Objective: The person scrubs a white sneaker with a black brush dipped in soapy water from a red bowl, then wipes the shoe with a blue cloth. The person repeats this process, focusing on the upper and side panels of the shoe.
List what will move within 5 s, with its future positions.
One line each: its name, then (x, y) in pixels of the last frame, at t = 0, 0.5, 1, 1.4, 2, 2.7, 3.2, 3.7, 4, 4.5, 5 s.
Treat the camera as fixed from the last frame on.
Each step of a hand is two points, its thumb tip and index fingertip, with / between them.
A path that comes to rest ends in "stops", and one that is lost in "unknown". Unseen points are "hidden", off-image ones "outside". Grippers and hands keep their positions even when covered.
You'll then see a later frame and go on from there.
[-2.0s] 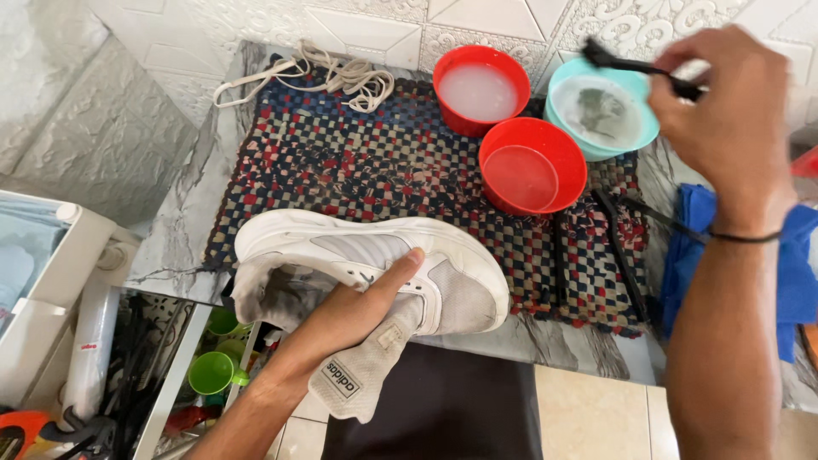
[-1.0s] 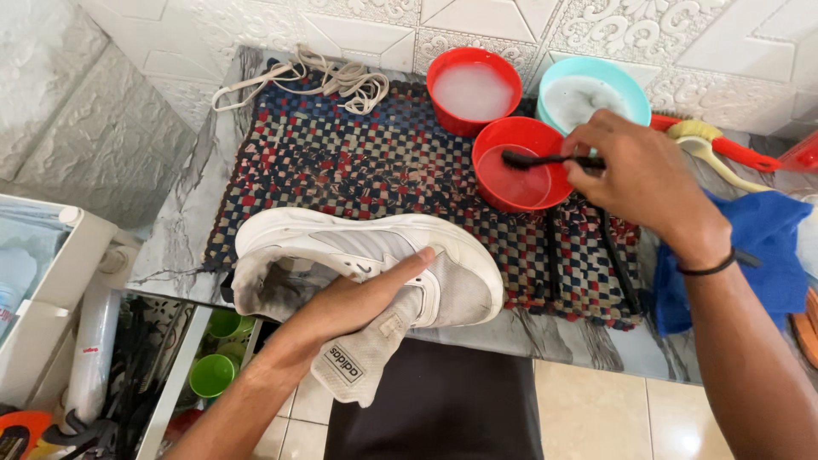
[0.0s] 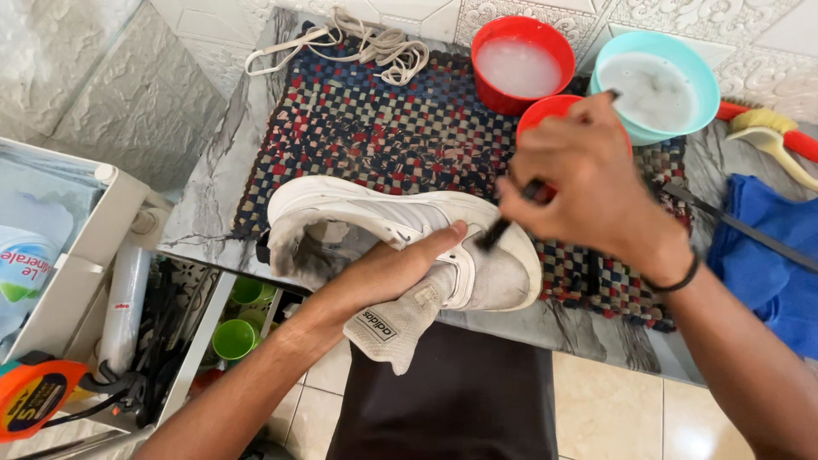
black scrubbing brush: (537, 187) (509, 217) (499, 241) (537, 203) (520, 194) (545, 186) (554, 187) (521, 179) (507, 222) (526, 183) (541, 168)
left hand: (465, 226)/(471, 209) (463, 223)/(467, 218) (460, 226)/(468, 227) (460, 225)/(466, 222) (462, 223)/(467, 220) (462, 224)/(466, 222) (465, 224)/(475, 234) (462, 220)/(471, 210) (463, 224)/(467, 214) stops
right hand: (500, 190)/(529, 214) (485, 204)/(516, 233) (489, 223)/(507, 252) (492, 235)/(511, 239) (500, 183)/(515, 216) (512, 186)/(539, 221) (498, 229)/(511, 238) (481, 194)/(505, 229) (483, 192)/(492, 231) (499, 180)/(522, 213) (505, 186)/(523, 216)

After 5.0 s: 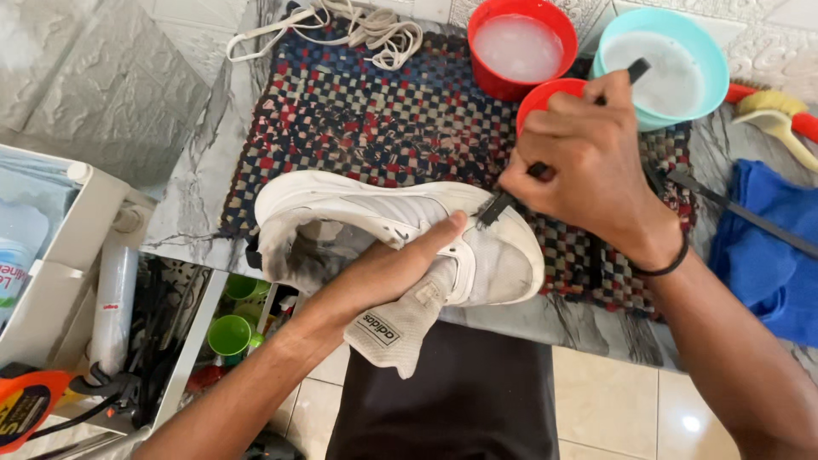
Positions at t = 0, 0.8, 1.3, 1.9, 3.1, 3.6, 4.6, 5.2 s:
black scrubbing brush: (547, 160) (510, 236) (518, 246) (543, 182) (519, 207) (513, 251) (519, 188) (538, 208)
right hand: (509, 179)/(528, 211) (487, 217)/(510, 250) (485, 239)/(517, 246) (475, 224)/(499, 229) (489, 211)/(521, 245) (489, 240)/(515, 267) (493, 182)/(509, 209) (504, 202)/(524, 233)

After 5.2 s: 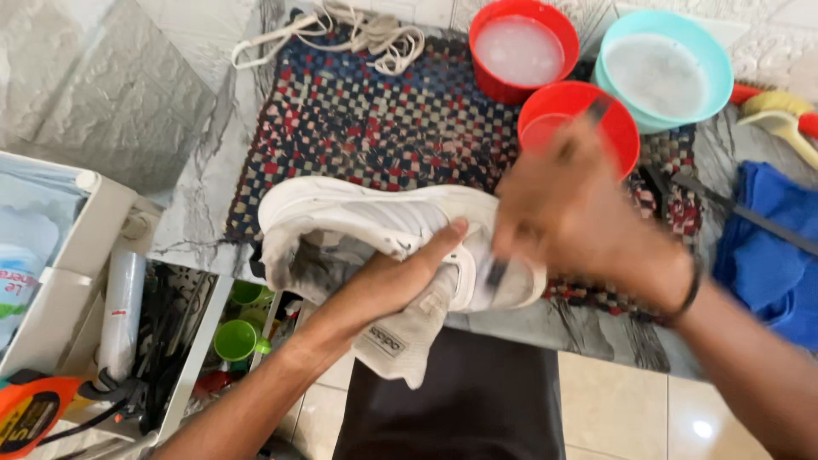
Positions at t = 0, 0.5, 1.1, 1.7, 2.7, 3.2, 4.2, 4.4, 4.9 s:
white Adidas sneaker: (403, 244) (396, 244) (407, 240) (416, 258) (428, 261) (421, 262) (429, 253) stops
black scrubbing brush: (537, 207) (513, 251) (633, 184) (765, 278) stops
blue cloth: (775, 247) (775, 247) (775, 247) (775, 247) outside (554, 267) (619, 358) outside (713, 408)
left hand: (461, 226)/(466, 227) (463, 225)/(455, 218) (474, 226)/(453, 234) (474, 240)/(431, 211) (491, 248)/(480, 206) (485, 249)/(493, 222) (483, 238)/(475, 212) (488, 243)/(482, 214) (484, 242)/(478, 208)
right hand: (502, 202)/(523, 233) (476, 252)/(514, 249) (566, 178)/(603, 218) (779, 257)/(799, 208) outside (537, 290)/(524, 248) (577, 355)/(541, 330) (688, 325)/(703, 310) (665, 396)/(659, 339)

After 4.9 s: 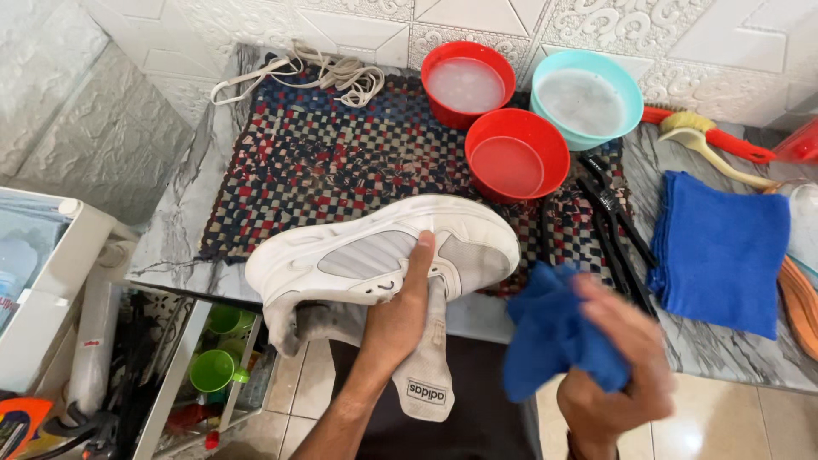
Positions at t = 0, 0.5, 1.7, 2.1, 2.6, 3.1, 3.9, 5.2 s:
white Adidas sneaker: (381, 261) (377, 261) (355, 233) (360, 228) (363, 226) (365, 224) (357, 229) (350, 231)
black scrubbing brush: (626, 256) (626, 256) (631, 100) (630, 91) (721, 11) (665, 67) (518, 84) (566, 137)
blue cloth: (560, 332) (525, 342) (726, 241) stops
left hand: (427, 243)/(427, 218) (424, 242)/(422, 216) (420, 217)/(393, 198) (425, 204)/(386, 216) (422, 203)/(385, 203) (424, 205)/(386, 212) (413, 206)/(379, 194) (421, 220)/(423, 203)
right hand: (587, 369)/(574, 317) (551, 382)/(543, 339) (641, 112)/(635, 110) (650, 98)/(640, 95) (730, 34)/(739, 25) (692, 65)/(697, 65) (518, 92)/(513, 82) (585, 156)/(581, 140)

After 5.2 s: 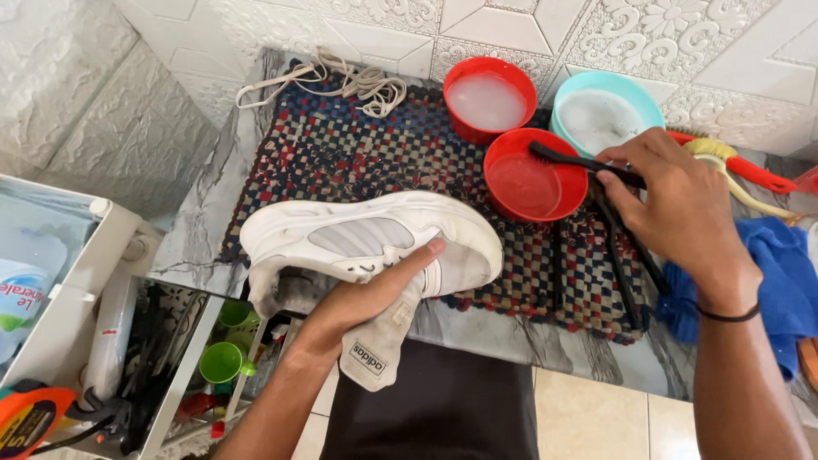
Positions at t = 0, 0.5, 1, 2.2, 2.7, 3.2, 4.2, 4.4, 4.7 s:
white Adidas sneaker: (371, 249) (379, 290) (382, 279) (378, 277) (383, 281) (384, 278) (386, 279) (389, 274) (395, 271)
black scrubbing brush: (588, 165) (570, 232) (510, 235) (521, 226) (529, 228) (508, 239) (507, 277) (631, 133) (665, 104)
left hand: (442, 246)/(442, 223) (451, 282)/(404, 314) (453, 275)/(425, 315) (451, 269)/(435, 314) (452, 271)/(439, 299) (455, 271)/(445, 300) (459, 270)/(436, 304) (457, 267)/(438, 303) (464, 262)/(450, 283)
right hand: (605, 184)/(602, 168) (601, 230)/(577, 238) (476, 247)/(490, 271) (484, 254)/(492, 264) (503, 242)/(510, 264) (489, 234)/(506, 261) (496, 258)/(513, 282) (599, 139)/(622, 159) (682, 114)/(662, 110)

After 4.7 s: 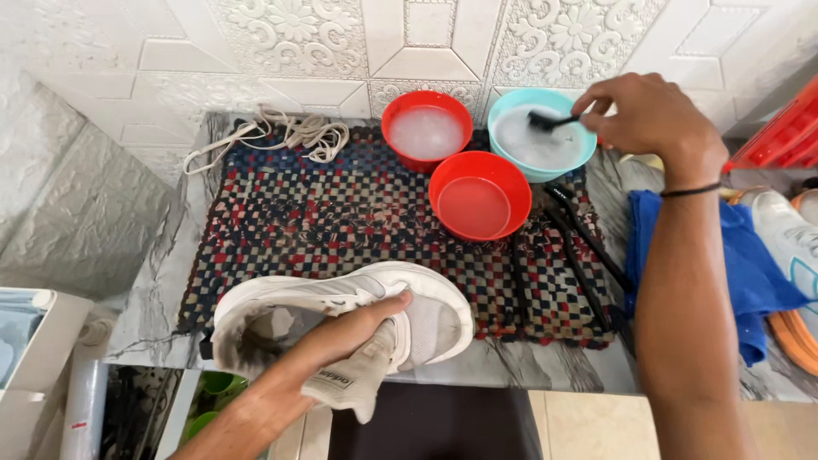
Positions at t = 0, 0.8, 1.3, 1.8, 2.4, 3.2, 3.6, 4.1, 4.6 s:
black scrubbing brush: (575, 119) (594, 114) (472, 106) (474, 107) (496, 188) (523, 238) (469, 279) (482, 260) (489, 266)
left hand: (410, 299)/(400, 322) (430, 310)/(434, 311) (430, 305)/(426, 311) (422, 305)/(419, 304) (422, 306)/(418, 318) (423, 317)/(417, 340) (423, 317)/(418, 348) (425, 317)/(391, 352) (423, 317)/(415, 334)
right hand: (591, 126)/(575, 124) (610, 129)/(614, 120) (480, 124)/(482, 117) (485, 127)/(487, 123) (514, 195)/(504, 190) (542, 244)/(524, 247) (445, 278)/(464, 302) (437, 294)/(452, 307) (461, 270)/(477, 295)

